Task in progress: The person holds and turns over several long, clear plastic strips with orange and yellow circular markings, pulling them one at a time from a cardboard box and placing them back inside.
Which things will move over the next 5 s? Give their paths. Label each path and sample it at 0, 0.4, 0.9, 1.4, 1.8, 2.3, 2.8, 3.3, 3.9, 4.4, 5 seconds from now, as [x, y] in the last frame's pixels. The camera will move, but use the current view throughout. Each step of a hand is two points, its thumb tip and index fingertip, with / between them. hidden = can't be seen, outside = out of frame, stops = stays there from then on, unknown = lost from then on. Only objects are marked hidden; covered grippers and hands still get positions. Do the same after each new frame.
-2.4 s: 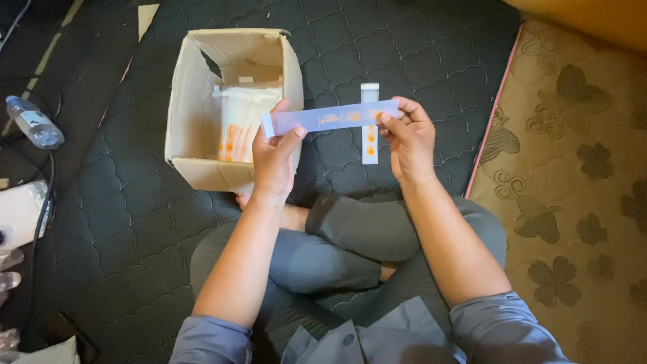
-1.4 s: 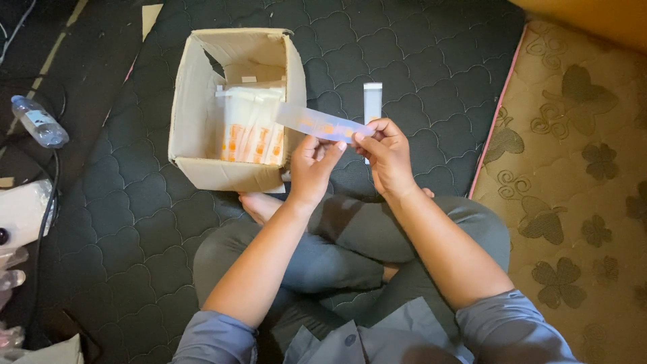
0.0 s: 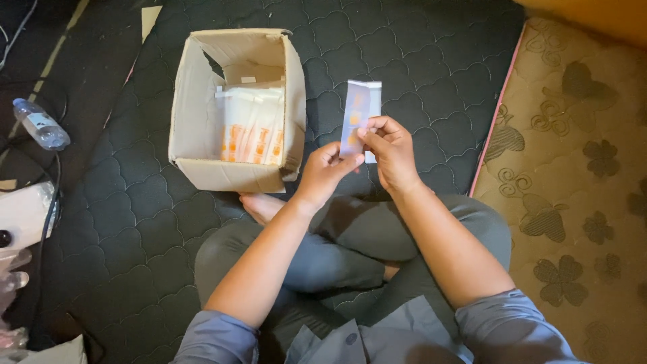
clear plastic strip with orange markings: [354, 120] [367, 110] [376, 113] [381, 111] [377, 115] [364, 119] [343, 123] [324, 131] [305, 128] [316, 132] [345, 126]
left hand: [361, 158]/[359, 149] [366, 163]/[364, 162] [364, 164]/[362, 161] [361, 154]/[355, 153] [351, 152]/[347, 151] [340, 142]/[335, 141] [335, 138]/[331, 133] [338, 138]/[335, 132] [329, 137]/[327, 130] [334, 143]/[330, 125] [349, 161]/[357, 152]
right hand: [354, 133]/[358, 126] [369, 125]/[371, 119] [375, 121]/[379, 117] [374, 120]/[380, 116] [377, 120]/[383, 115] [377, 121]/[382, 118] [369, 125]/[374, 123] [362, 131]/[367, 126] [362, 131]/[370, 121] [341, 145]/[347, 135] [350, 138]/[352, 133]

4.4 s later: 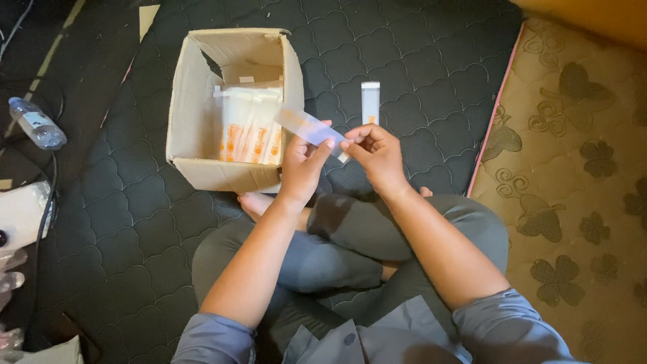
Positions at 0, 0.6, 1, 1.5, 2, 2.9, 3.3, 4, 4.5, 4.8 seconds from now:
clear plastic strip with orange markings: [314, 131] [343, 126] [360, 134] [361, 134] [358, 129] [346, 142] [346, 118] [365, 112] [374, 122] [368, 125]
left hand: [333, 143]/[328, 124] [348, 161]/[355, 151] [355, 174]/[358, 166] [358, 174]/[359, 166] [347, 161]/[349, 162] [332, 141]/[315, 104] [342, 146]/[336, 116] [355, 137]/[352, 115] [367, 139]/[365, 123] [364, 140]/[360, 126]
right hand: [340, 145]/[345, 135] [348, 137]/[351, 132] [365, 128]/[368, 123] [368, 123]/[372, 118] [369, 128]/[370, 126] [360, 172]/[351, 153] [359, 156]/[357, 112] [370, 116]/[377, 95] [382, 118]/[384, 102] [376, 121]/[377, 106]

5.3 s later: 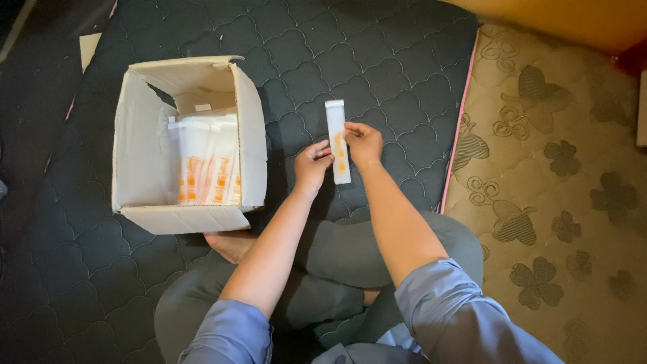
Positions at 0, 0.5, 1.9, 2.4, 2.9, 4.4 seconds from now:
left hand: [334, 158]/[329, 142] [336, 157]/[330, 140] [336, 161]/[323, 137] [249, 175]/[231, 143] [184, 162]/[173, 146] [164, 232]/[158, 220]
right hand: [347, 138]/[344, 126] [348, 134]/[346, 126] [343, 127]/[345, 117] [285, 114]/[280, 94] [166, 119]/[158, 105] [207, 163]/[200, 151]

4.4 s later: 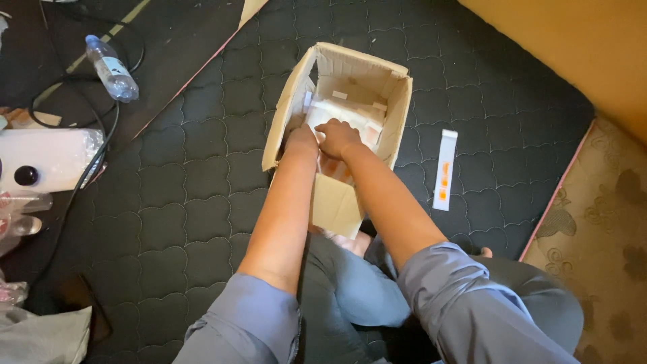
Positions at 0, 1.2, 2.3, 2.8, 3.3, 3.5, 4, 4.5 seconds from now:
clear plastic strip with orange markings: hidden [332, 106] [446, 183] [446, 183] [449, 183] [446, 185] [454, 180] [463, 179]
left hand: [267, 191]/[263, 178] [326, 125]/[333, 104] [432, 206]/[430, 175] [432, 207]/[431, 186] [435, 207]/[432, 190] [433, 207]/[430, 192] [447, 220]/[441, 208] [448, 223]/[440, 213]
right hand: [321, 144]/[316, 130] [339, 113]/[338, 93] [440, 191]/[440, 186] [444, 191]/[446, 184] [447, 191]/[449, 180] [450, 186]/[449, 178] [458, 184]/[458, 177] [469, 180]/[471, 176]

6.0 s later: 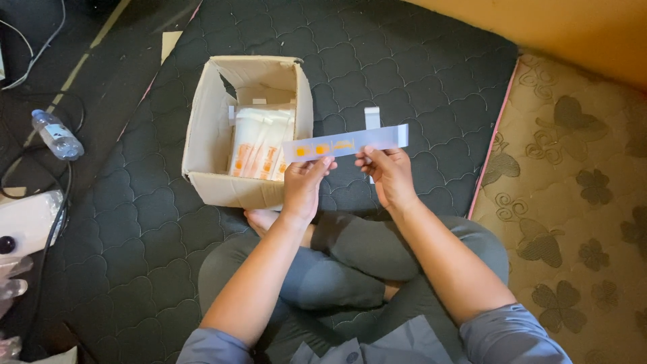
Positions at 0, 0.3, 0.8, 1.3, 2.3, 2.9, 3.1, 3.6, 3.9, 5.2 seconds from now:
clear plastic strip with orange markings: [346, 144] [331, 149] [316, 153] [305, 152] [349, 148] [366, 137] [367, 137] [377, 135] [373, 137] [331, 153]
left hand: [331, 160]/[327, 153] [331, 160]/[326, 153] [335, 162]/[330, 152] [333, 163]/[333, 152] [356, 181]/[353, 177] [356, 186]/[353, 188] [356, 187]/[352, 190] [358, 183]/[356, 181] [344, 168]/[340, 165] [333, 163]/[329, 157]
right hand: [367, 148]/[367, 147] [361, 152]/[362, 149] [362, 153]/[366, 151] [349, 162]/[353, 154] [356, 155]/[357, 150] [368, 148]/[371, 144] [368, 148]/[372, 143] [381, 138]/[384, 134] [378, 140]/[383, 135] [368, 149]/[374, 143]

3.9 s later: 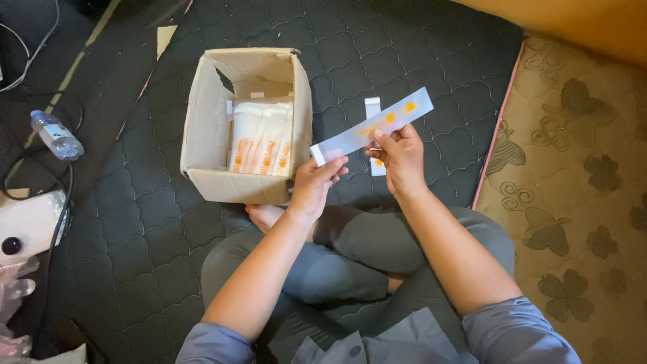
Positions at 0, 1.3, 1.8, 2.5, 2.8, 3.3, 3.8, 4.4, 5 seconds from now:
clear plastic strip with orange markings: [372, 128] [330, 146] [315, 147] [321, 136] [341, 132] [369, 128] [378, 124] [372, 129] [357, 136]
left hand: [343, 161]/[340, 158] [332, 156]/[328, 150] [334, 155]/[331, 151] [324, 152]/[323, 140] [341, 163]/[337, 143] [355, 173]/[354, 162] [352, 168]/[351, 165] [348, 164]/[347, 165] [335, 157]/[334, 158]
right hand: [377, 132]/[383, 126] [368, 141]/[374, 134] [368, 142]/[373, 136] [343, 170]/[346, 161] [349, 157]/[353, 154] [369, 138]/[372, 134] [380, 133]/[383, 131] [383, 131]/[387, 126] [393, 126]/[394, 125]

